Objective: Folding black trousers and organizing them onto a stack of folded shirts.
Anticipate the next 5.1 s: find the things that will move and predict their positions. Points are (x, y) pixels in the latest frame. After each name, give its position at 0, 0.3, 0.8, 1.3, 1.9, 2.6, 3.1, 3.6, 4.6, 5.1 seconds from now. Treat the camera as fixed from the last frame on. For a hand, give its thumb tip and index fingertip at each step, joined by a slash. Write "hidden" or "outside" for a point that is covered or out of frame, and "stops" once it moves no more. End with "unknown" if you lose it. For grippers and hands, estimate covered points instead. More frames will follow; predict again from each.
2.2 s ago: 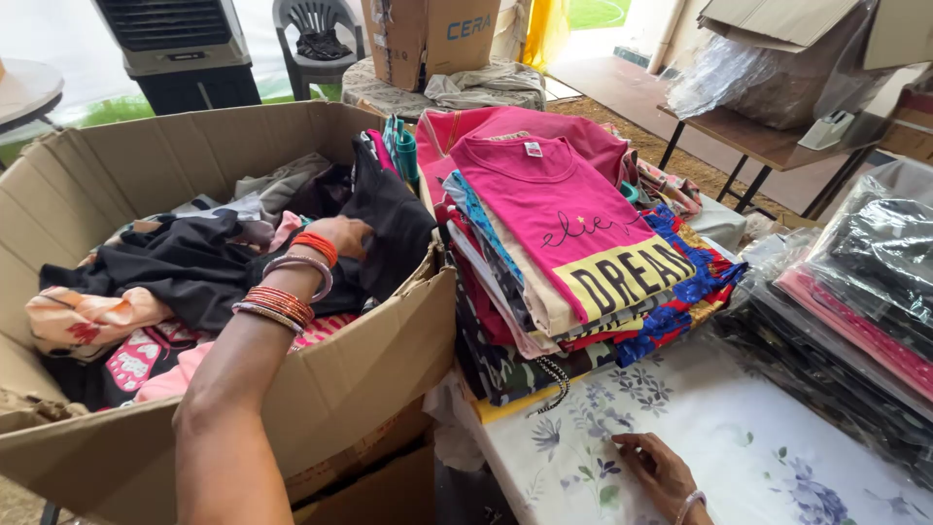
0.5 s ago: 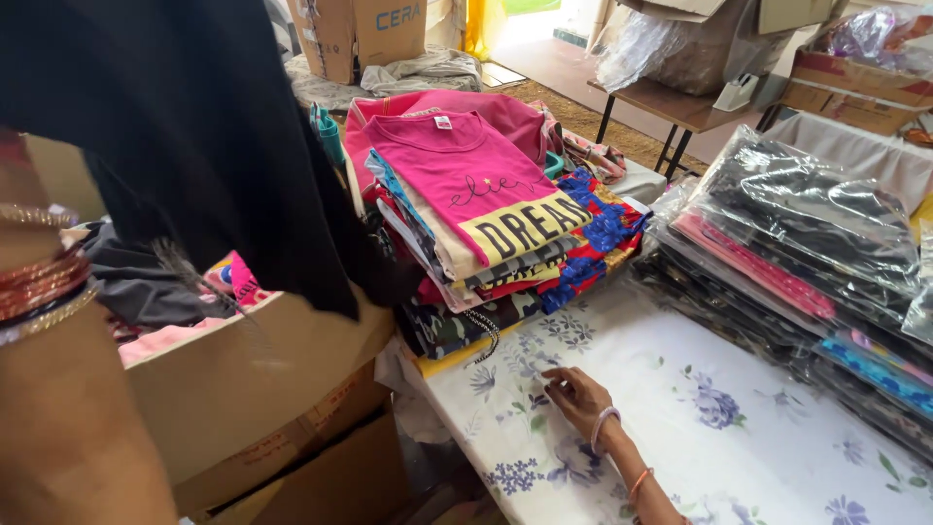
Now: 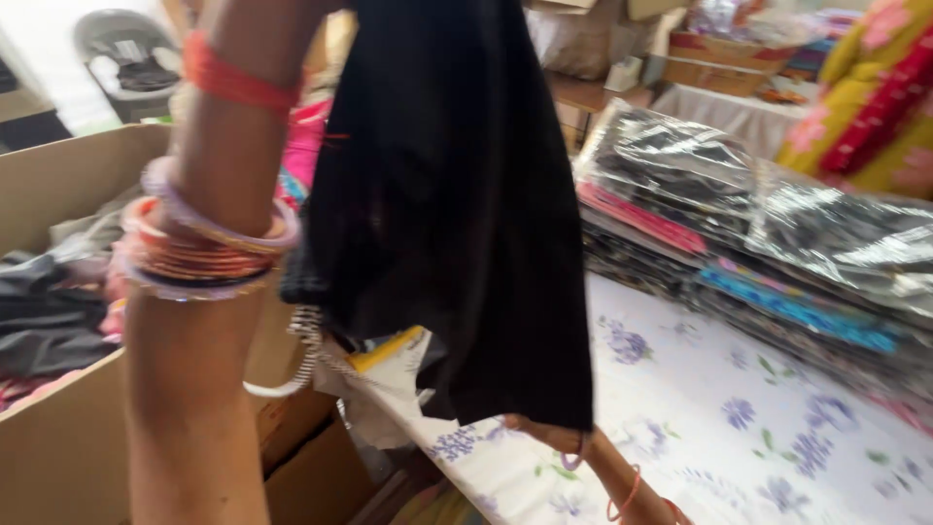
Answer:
black cargo trousers with drawstring: hidden (640, 295) (719, 451) (706, 447) (605, 426) (619, 421) (615, 457) (614, 457) (634, 431) (686, 411)
right hand: (504, 400)/(503, 370) (602, 455)/(617, 397) outside/(794, 524) outside/(776, 517) (815, 521)/(824, 498) (859, 475)/(860, 464) outside outside outside outside

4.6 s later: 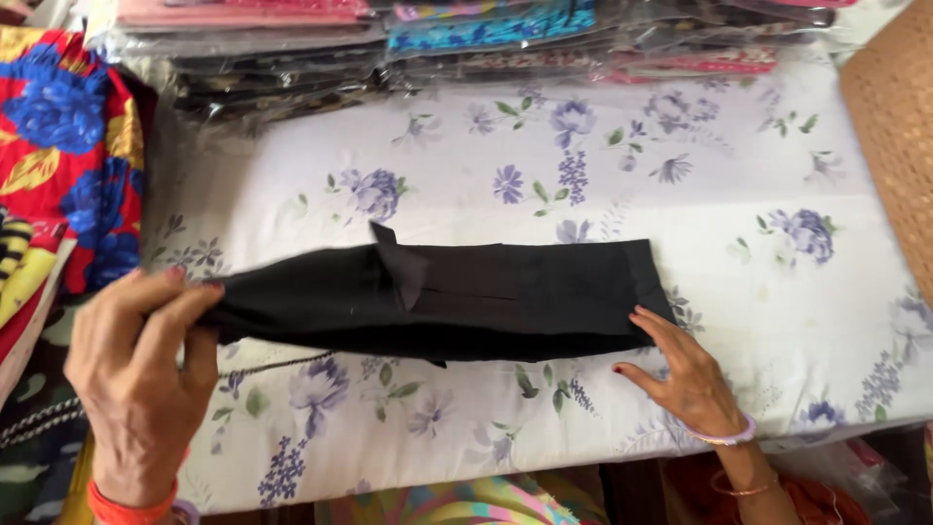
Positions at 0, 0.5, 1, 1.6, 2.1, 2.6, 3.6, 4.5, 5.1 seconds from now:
black cargo trousers with drawstring: (437, 299) (463, 264) (508, 151) (499, 226) (510, 305) (513, 309) (492, 368) (473, 304) (460, 306)
left hand: (193, 315)/(207, 293) (164, 183)/(188, 149) (282, 101)/(293, 69) (286, 299)/(318, 279) (328, 407)/(342, 355) (354, 316)/(335, 269) (573, 517)/(606, 468) (451, 280)/(436, 242) (431, 294)/(422, 244)
right hand: (621, 366)/(637, 314) (722, 315)/(721, 296) (774, 137)/(774, 131) (732, 208)/(722, 197) (748, 348)/(730, 319) (760, 334)/(741, 316) (446, 267)/(418, 194) (692, 270)/(711, 226) (698, 262)/(712, 218)

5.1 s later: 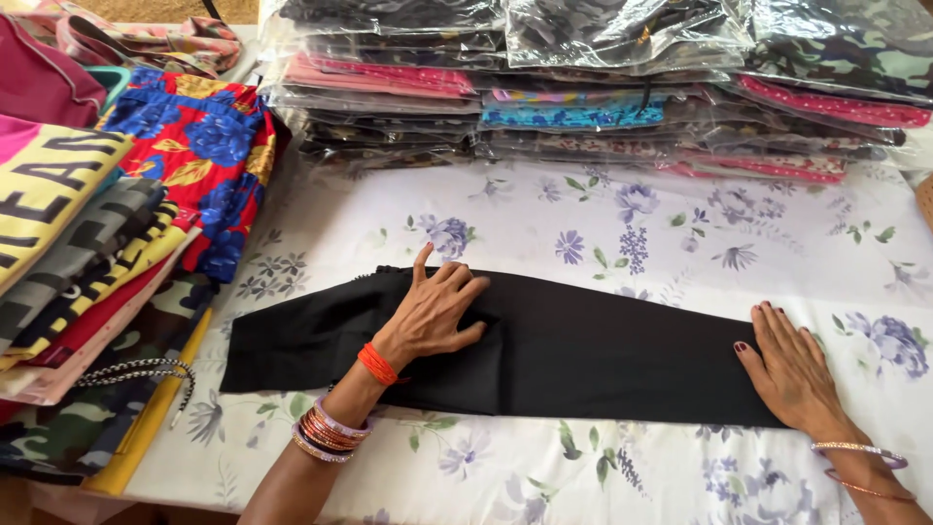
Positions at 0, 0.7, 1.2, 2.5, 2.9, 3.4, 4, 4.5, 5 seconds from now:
black cargo trousers with drawstring: (503, 347) (498, 349) (497, 348) (516, 337) (491, 335) (496, 337) (493, 332) (499, 329) (485, 337)
left hand: (480, 326)/(479, 282) (464, 320)/(466, 310) (462, 319)/(463, 312) (480, 342)/(509, 321) (482, 400)/(486, 385) (462, 335)/(481, 316) (479, 340)/(487, 328) (484, 333)/(485, 341) (300, 303)/(274, 282)
right hand: (745, 350)/(760, 309) (504, 307)/(468, 286) (401, 280)/(384, 238) (746, 342)/(776, 304) (746, 339)/(776, 302) (513, 440)/(481, 387) (392, 470)/(366, 409) (720, 360)/(743, 319) (718, 353)/(739, 313)

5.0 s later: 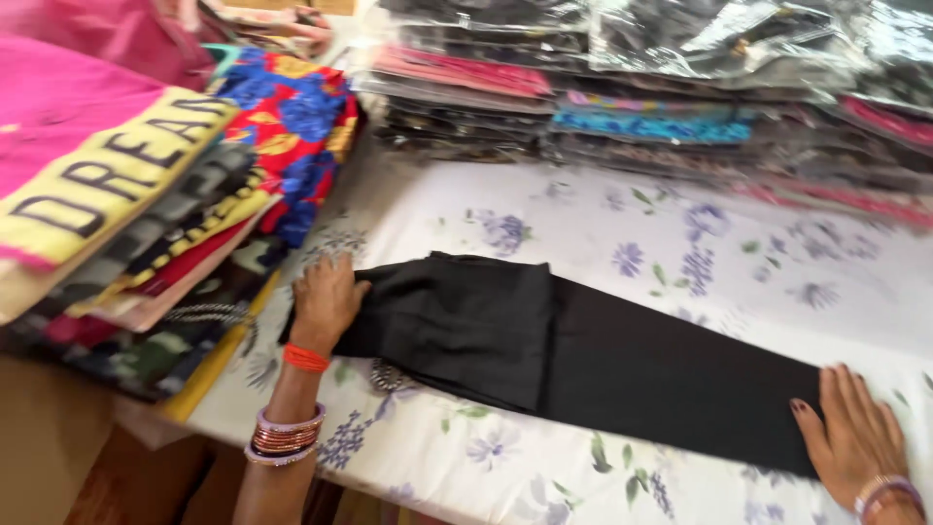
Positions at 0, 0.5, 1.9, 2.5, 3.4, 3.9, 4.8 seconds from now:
black cargo trousers with drawstring: (542, 343) (565, 352) (605, 364) (625, 370) (629, 370) stops
left hand: (368, 278)/(347, 254) (411, 291)/(388, 277) (469, 298)/(463, 252) (461, 300)/(465, 259) (462, 301)/(467, 258) (574, 354)/(585, 299) (566, 314)/(558, 261)
right hand: (803, 408)/(836, 368) (815, 420)/(844, 380) (791, 395)/(830, 385) (904, 426)/outside outside (637, 391)/(668, 330) (697, 356)/(736, 310)

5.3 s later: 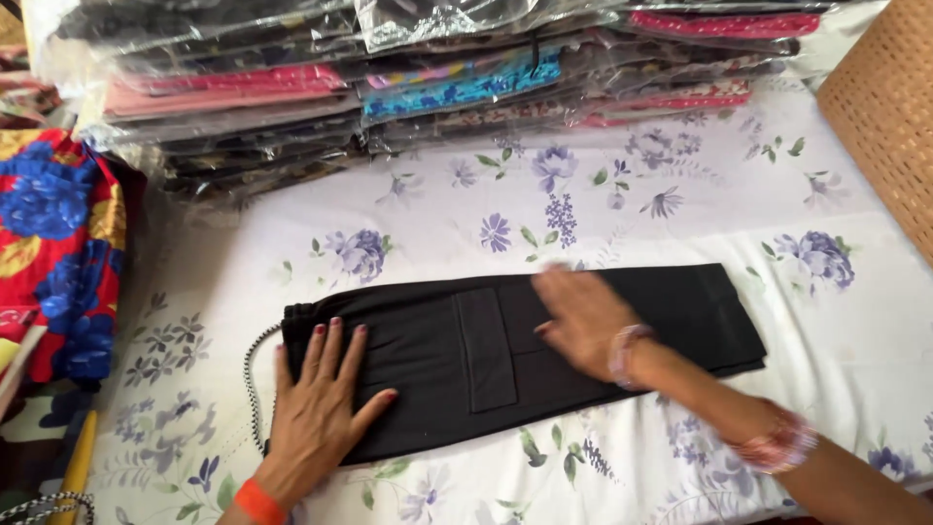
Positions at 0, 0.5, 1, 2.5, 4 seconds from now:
black cargo trousers with drawstring: (510, 350) (510, 350) (510, 350) (492, 331) (488, 311)
left hand: (396, 393)/(363, 324) (376, 441)/(356, 378) (316, 467)/(325, 430) (256, 307)/(271, 292) (355, 368)/(311, 319)
right hand: (548, 332)/(547, 279) (696, 291)/(719, 247) (646, 336)/(644, 287) (713, 239)/(710, 237) (661, 264)/(679, 219)

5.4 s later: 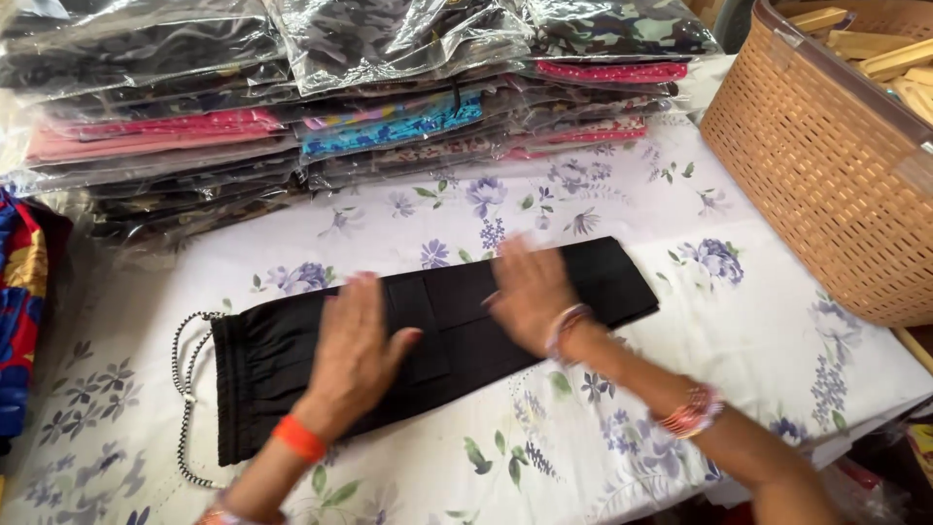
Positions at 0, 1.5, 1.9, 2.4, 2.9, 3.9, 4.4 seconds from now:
black cargo trousers with drawstring: (434, 338) (434, 338) (436, 334) (435, 344) (407, 217) (446, 373) (446, 373)
left hand: (409, 332)/(366, 278) (300, 326)/(275, 285) (290, 319)/(267, 301) (272, 332)/(255, 294) (186, 235)/(176, 220) (244, 481)/(261, 442) (365, 377)/(345, 321)
right hand: (496, 300)/(506, 250) (584, 255)/(594, 219) (580, 255)/(584, 218) (538, 292)/(520, 245) (616, 172)/(621, 159) (691, 337)/(651, 319) (527, 354)/(523, 299)

